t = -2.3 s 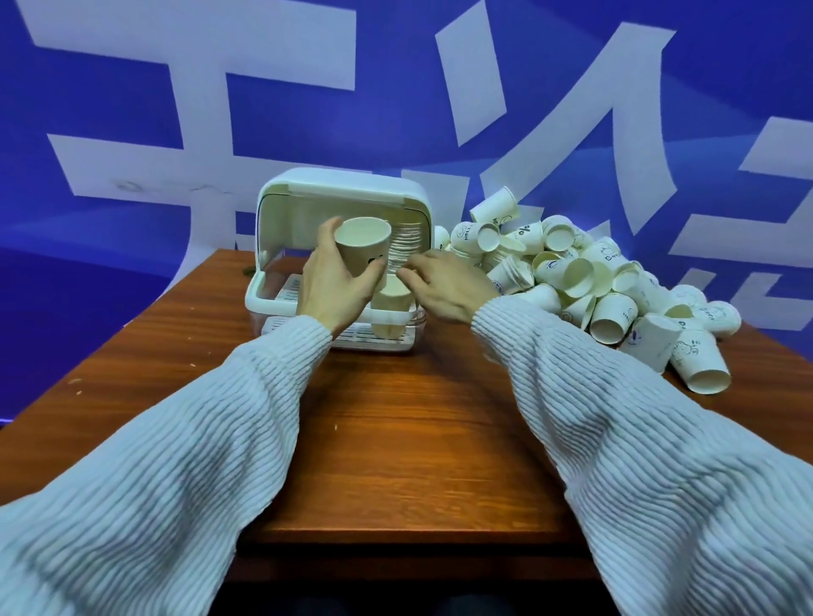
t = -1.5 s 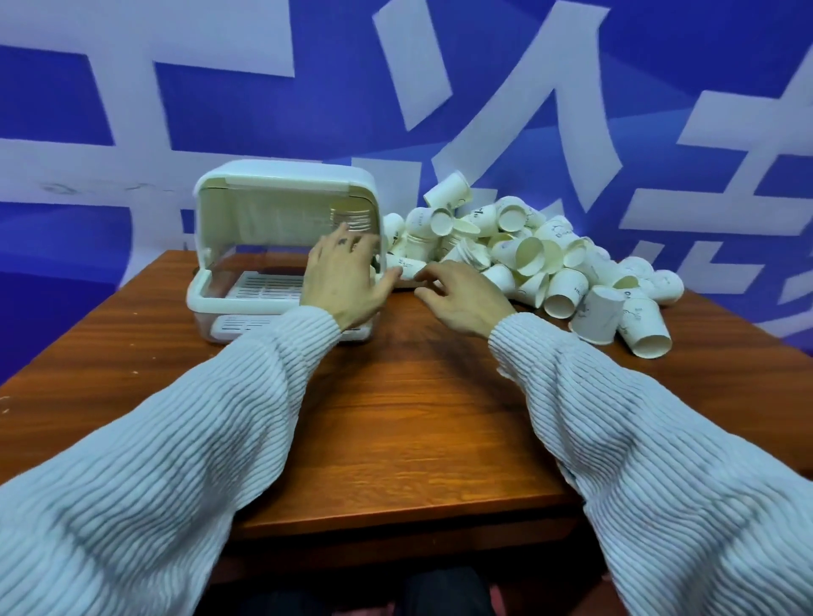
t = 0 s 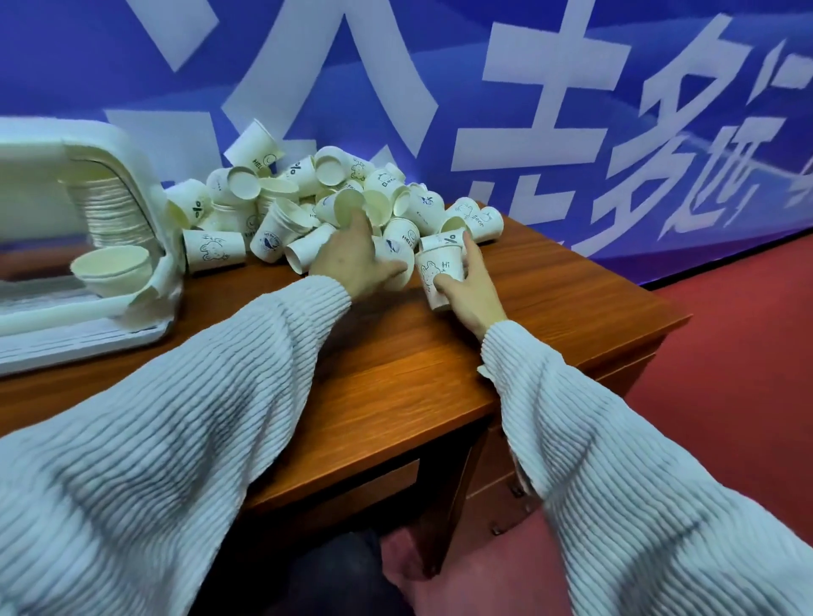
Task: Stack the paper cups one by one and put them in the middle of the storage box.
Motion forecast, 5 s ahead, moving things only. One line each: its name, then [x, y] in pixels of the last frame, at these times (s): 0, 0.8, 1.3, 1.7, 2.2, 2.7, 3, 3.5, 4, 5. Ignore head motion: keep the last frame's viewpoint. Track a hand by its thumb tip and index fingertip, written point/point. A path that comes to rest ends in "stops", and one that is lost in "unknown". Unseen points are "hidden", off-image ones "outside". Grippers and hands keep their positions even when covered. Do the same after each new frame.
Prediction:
paper cup with blue logo: [391, 260] outside outside [47, 203] [92, 248] [95, 260] stops
paper cup with line drawing: [441, 273] [63, 198] [108, 264] [111, 270] hidden hidden hidden hidden hidden hidden
paper cup with percent sign: hidden [438, 253] [438, 253] [438, 253] [438, 253] [438, 253] [438, 253] [442, 256] [337, 293] [283, 258]
white printed paper cup: [392, 242] [392, 242] [392, 242] [392, 242] [392, 242] [392, 242] [392, 242] [392, 242] [389, 247] [358, 244]
left hand: [404, 267]/[363, 232] outside [38, 244]/outside [90, 233]/[13, 173] [110, 257]/[74, 229] [215, 274]/[188, 227] [338, 295]/[318, 263] [344, 303]/[328, 268] [353, 314]/[313, 251] [295, 259]/[257, 224]
right hand: [432, 281]/[462, 231] [98, 203]/[112, 212] [79, 293]/[142, 271] [75, 301]/[132, 252] [109, 285]/[143, 206] [237, 277]/[246, 228] [362, 281]/[363, 260] [455, 255]/[453, 262] [370, 224]/[368, 233] [370, 230]/[371, 246]

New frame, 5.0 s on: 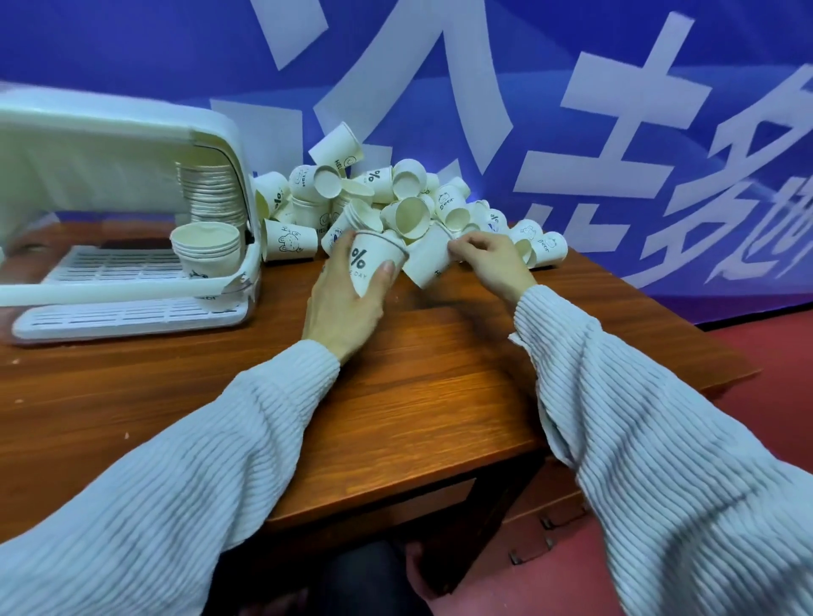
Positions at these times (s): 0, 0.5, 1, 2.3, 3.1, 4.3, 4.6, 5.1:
paper cup with percent sign: [375, 260] [134, 193] [65, 207] [167, 227] [167, 227] [167, 227] [167, 227] hidden
white printed paper cup: [429, 254] [253, 180] [208, 240] hidden hidden hidden hidden hidden
paper cup with cartoon and lettering: [385, 251] [385, 251] [385, 251] [381, 266] [311, 317] [227, 255] [100, 214] [47, 196]
paper cup with blue logo: [351, 231] [351, 231] [351, 231] [351, 231] [353, 254] [375, 186] [230, 146] [187, 223]
left hand: [387, 263]/[352, 224] [157, 191]/[78, 139] [104, 204]/outside [307, 314]/[294, 264] [323, 330]/[297, 264] [239, 263]/[213, 198] [133, 207]/[60, 170] [99, 200]/[18, 189]
right hand: [452, 243]/[450, 258] [270, 168]/[262, 166] [205, 250]/[190, 245] [376, 258]/[394, 242] [377, 258]/[381, 253] [369, 179]/[380, 190] [248, 139]/[251, 141] [183, 239]/[186, 234]

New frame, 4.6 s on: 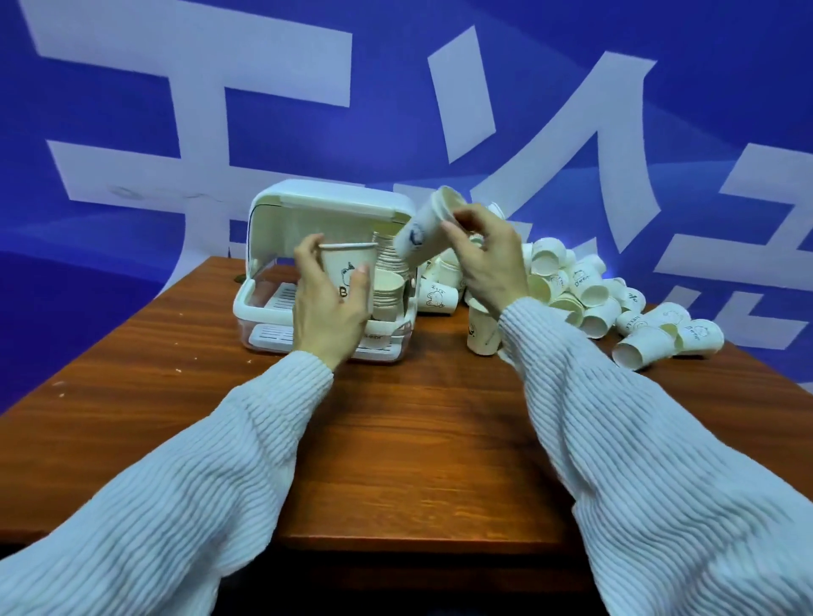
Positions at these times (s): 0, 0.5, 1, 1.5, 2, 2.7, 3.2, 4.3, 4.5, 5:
paper cup with cartoon and lettering: [348, 271] [323, 257] [374, 224] [387, 276] [387, 276] [387, 276] hidden hidden hidden hidden
paper cup with blue logo: [428, 226] [377, 277] [387, 279] hidden hidden hidden hidden hidden hidden hidden
paper cup with round logo: [484, 326] [484, 326] [484, 326] [489, 323] [460, 352] [427, 315] [300, 242] [364, 265] [372, 268] [372, 268]
paper cup with blue logo: hidden [519, 321] [519, 321] [511, 323] [504, 325] [482, 273] [375, 255] hidden hidden hidden
left hand: [363, 267]/[325, 238] [341, 259]/[300, 249] [390, 240]/[359, 227] [409, 290]/[381, 249] [465, 364]/[452, 303] [442, 308]/[414, 269] [330, 233]/[282, 202] [439, 286]/[416, 260] [500, 314]/[485, 290] [604, 367]/[590, 336]
right hand: [446, 223]/[446, 224] [376, 290]/[374, 285] [412, 283]/[417, 261] [483, 329]/[485, 320] [487, 310]/[481, 312] [505, 274]/[519, 260] [390, 265]/[371, 257] [465, 306]/[457, 292] [500, 319]/[490, 305] [633, 351]/[648, 333]

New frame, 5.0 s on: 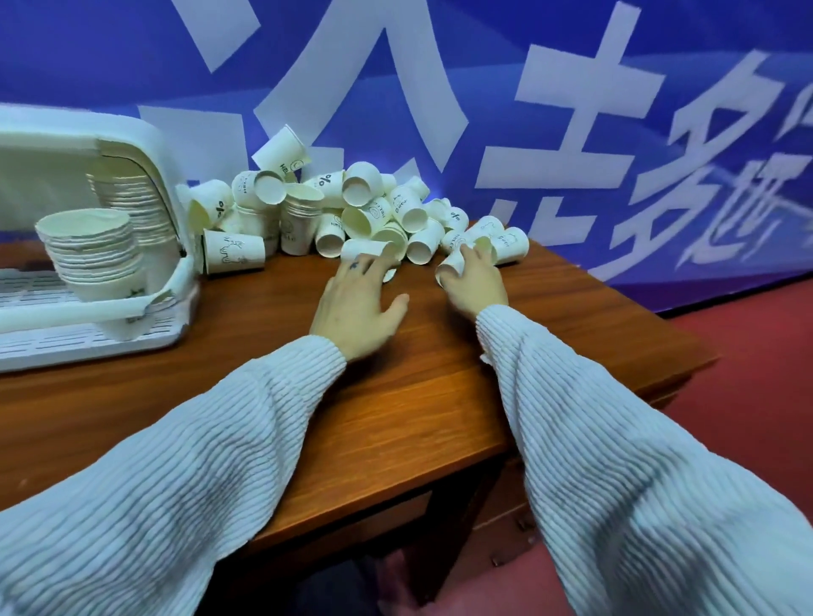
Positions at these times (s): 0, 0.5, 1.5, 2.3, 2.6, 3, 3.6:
paper cup with blue round logo: [455, 265] [450, 262] [291, 260] outside outside [49, 186] [67, 214]
paper cup with black lettering: [366, 254] [366, 254] [349, 246] [42, 187] [54, 217] hidden hidden
left hand: [406, 296]/[394, 266] [399, 306]/[390, 275] [310, 280]/[276, 246] outside outside [99, 211]/[32, 155] [126, 258]/[24, 174]
right hand: [444, 272]/[458, 250] [471, 265]/[468, 273] [366, 253]/[359, 250] [64, 184]/[39, 173] [87, 227]/[57, 214] [150, 218]/[135, 207] [209, 232]/[199, 217]

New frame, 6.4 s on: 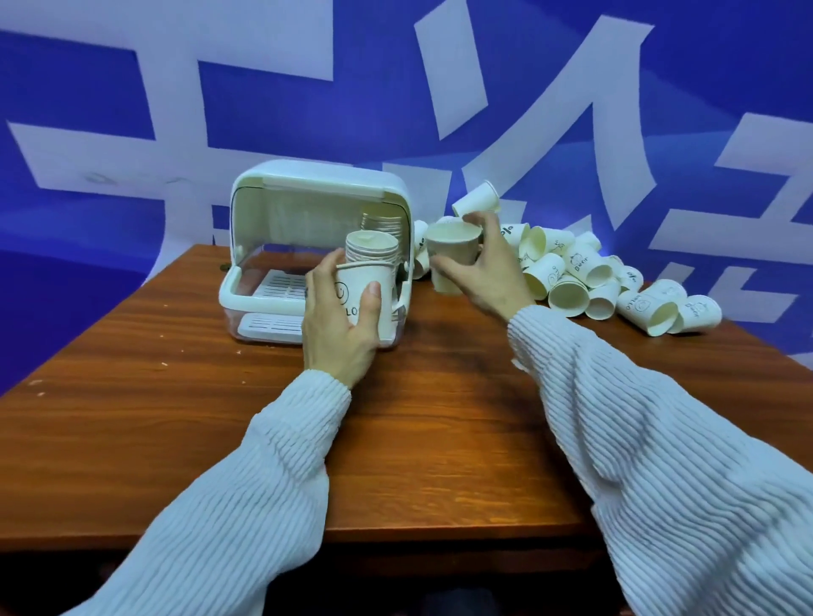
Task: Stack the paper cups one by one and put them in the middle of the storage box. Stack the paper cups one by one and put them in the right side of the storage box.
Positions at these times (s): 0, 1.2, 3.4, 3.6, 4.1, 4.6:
paper cup with smiley face: [366, 295] [357, 200] hidden hidden hidden hidden
paper cup with cartoon drawing: [453, 251] [384, 249] hidden hidden hidden hidden
tall stack of paper cups: [372, 260] [372, 283] [338, 239] stops
smiley HELLO paper cup: [456, 229] [456, 229] [456, 229] [453, 230] [459, 239] [450, 304]
left hand: [374, 283]/[343, 251] [381, 205]/[340, 179] [453, 310]/[445, 285] [460, 314]/[453, 284] [465, 308]/[434, 285] [473, 312]/[441, 288]
right hand: [425, 259]/[456, 220] [350, 273]/[382, 235] [454, 271]/[465, 248] [457, 246]/[475, 212] [478, 254]/[478, 248] [482, 257]/[480, 252]

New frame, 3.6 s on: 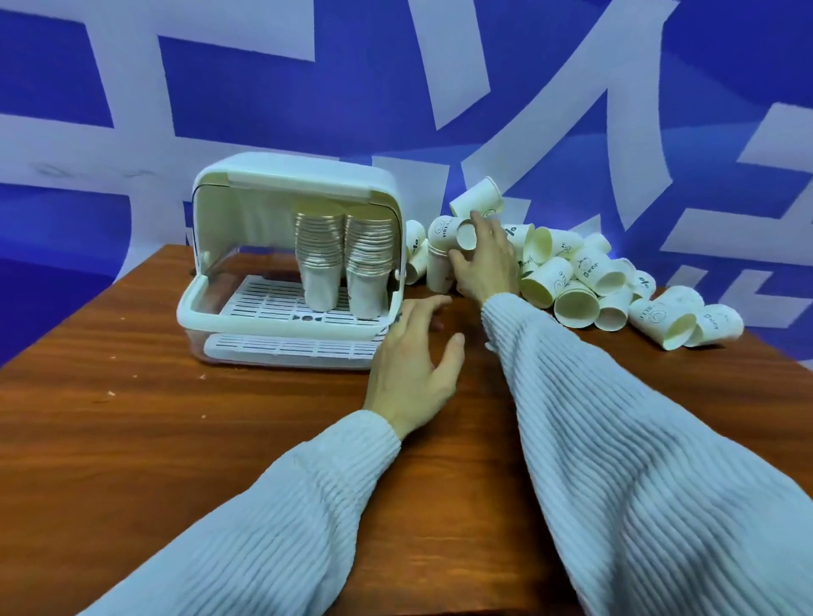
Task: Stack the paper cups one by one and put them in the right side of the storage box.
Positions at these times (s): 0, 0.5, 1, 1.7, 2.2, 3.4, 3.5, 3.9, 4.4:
smiley HELLO paper cup: [451, 234] [458, 247] [446, 327] [460, 333] [413, 296] [277, 271] [281, 262] [348, 261] [351, 293]
short stack of paper cups: [483, 261] [482, 256] [482, 252] [497, 267] [515, 251] [338, 300] [346, 306] stops
nested smiley paper cups: hidden hidden [470, 271] [457, 280] [448, 309] [448, 309] [448, 309] [441, 312] [435, 316]
left hand: [458, 336]/[450, 301] [464, 329]/[428, 298] [473, 337]/[436, 304] [487, 348]/[448, 316] [446, 305]/[404, 274] [311, 290]/[252, 245] [314, 281]/[253, 232] [365, 283]/[330, 235] [371, 292]/[337, 253]
right hand: [455, 251]/[476, 213] [479, 264]/[479, 256] [483, 264]/[480, 259] [522, 253]/[522, 272] [534, 253]/[535, 261] [327, 300]/[326, 291] [335, 287]/[335, 269] [391, 286]/[390, 278] [456, 330]/[465, 308]

